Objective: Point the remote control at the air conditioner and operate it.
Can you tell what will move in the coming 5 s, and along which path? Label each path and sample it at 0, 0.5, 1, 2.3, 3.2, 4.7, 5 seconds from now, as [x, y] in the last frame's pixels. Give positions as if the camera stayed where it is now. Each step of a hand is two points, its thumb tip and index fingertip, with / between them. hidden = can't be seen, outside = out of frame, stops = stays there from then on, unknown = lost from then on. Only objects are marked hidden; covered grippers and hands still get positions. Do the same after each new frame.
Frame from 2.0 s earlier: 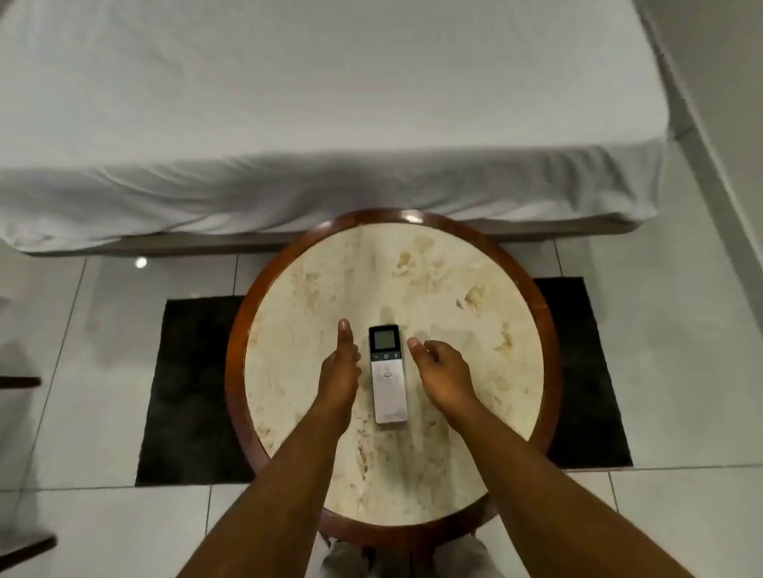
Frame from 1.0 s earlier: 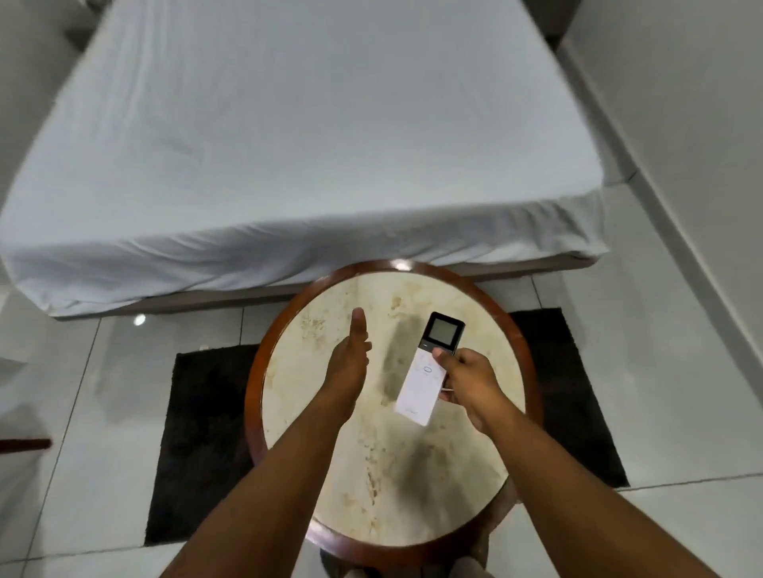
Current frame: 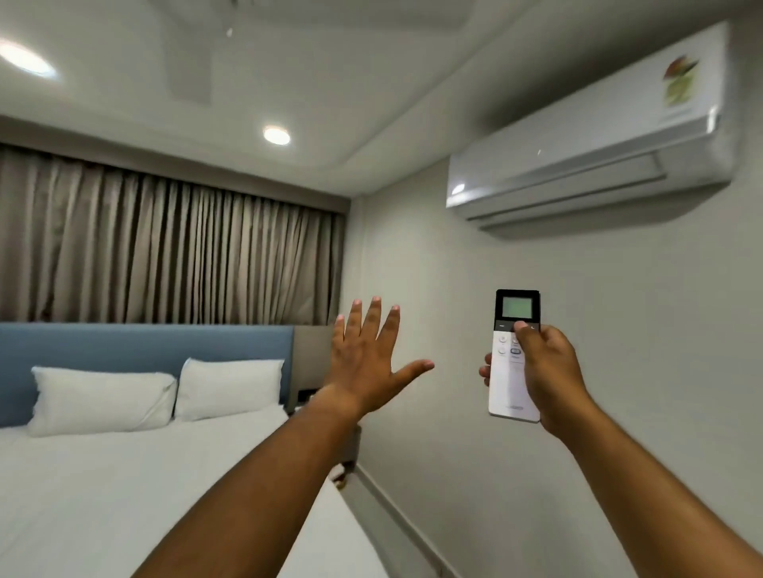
white remote control with black display: [515, 355] [609, 283] [660, 267] [667, 258] [670, 265] [655, 265] [661, 261]
left hand: [427, 359]/[391, 300] [495, 266]/[450, 202] [545, 261]/[493, 191] [554, 246]/[491, 173] [556, 248]/[492, 175] [550, 246]/[491, 175] [549, 245]/[488, 175]
right hand: [521, 326]/[511, 335] [622, 247]/[611, 262] [668, 224]/[655, 242] [678, 207]/[661, 218] [678, 215]/[663, 225] [658, 231]/[647, 230] [659, 236]/[652, 229]

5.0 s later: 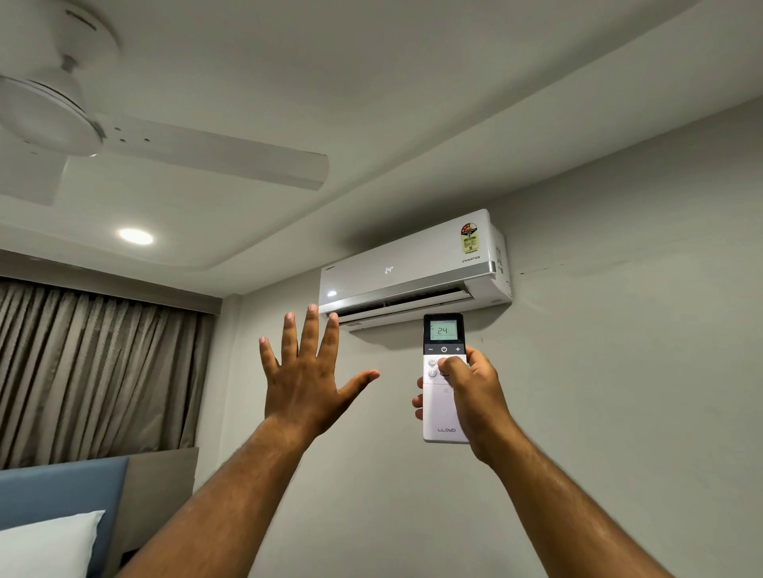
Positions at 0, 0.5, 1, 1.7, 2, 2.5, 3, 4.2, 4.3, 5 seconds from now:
white remote control with black display: [446, 378] [444, 378] [447, 380] [445, 380] [443, 378] [438, 378] [438, 376] [434, 377] [433, 378] [424, 383]
left hand: [372, 370]/[328, 312] [370, 370]/[326, 313] [374, 371]/[329, 312] [373, 369]/[328, 310] [372, 367]/[327, 309] [368, 368]/[323, 308] [370, 367]/[325, 307] [365, 368]/[322, 308] [364, 369]/[322, 309] [355, 375]/[315, 316]
right hand: [442, 361]/[439, 354] [441, 361]/[437, 359] [445, 362]/[442, 358] [441, 362]/[439, 355] [438, 360]/[437, 354] [435, 360]/[433, 355] [434, 358]/[433, 352] [429, 360]/[429, 351] [427, 361]/[428, 352] [420, 366]/[420, 358]

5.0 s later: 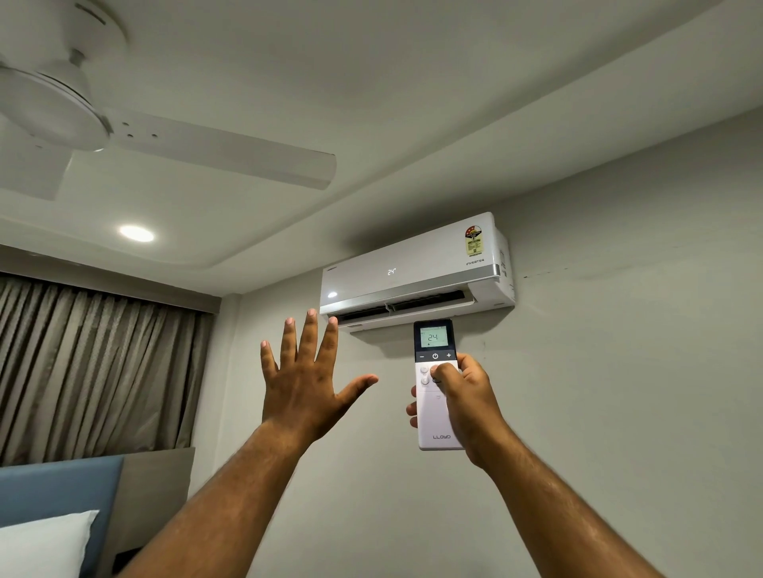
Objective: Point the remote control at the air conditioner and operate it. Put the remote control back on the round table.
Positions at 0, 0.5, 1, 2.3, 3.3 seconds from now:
white remote control with black display: [438, 385] [425, 386] [352, 406] outside hidden
left hand: [369, 375]/[328, 316] [353, 369]/[318, 317] [304, 374]/[310, 381] outside unknown
right hand: [434, 367]/[434, 360] [431, 362]/[421, 366] [368, 380]/[353, 391] outside unknown

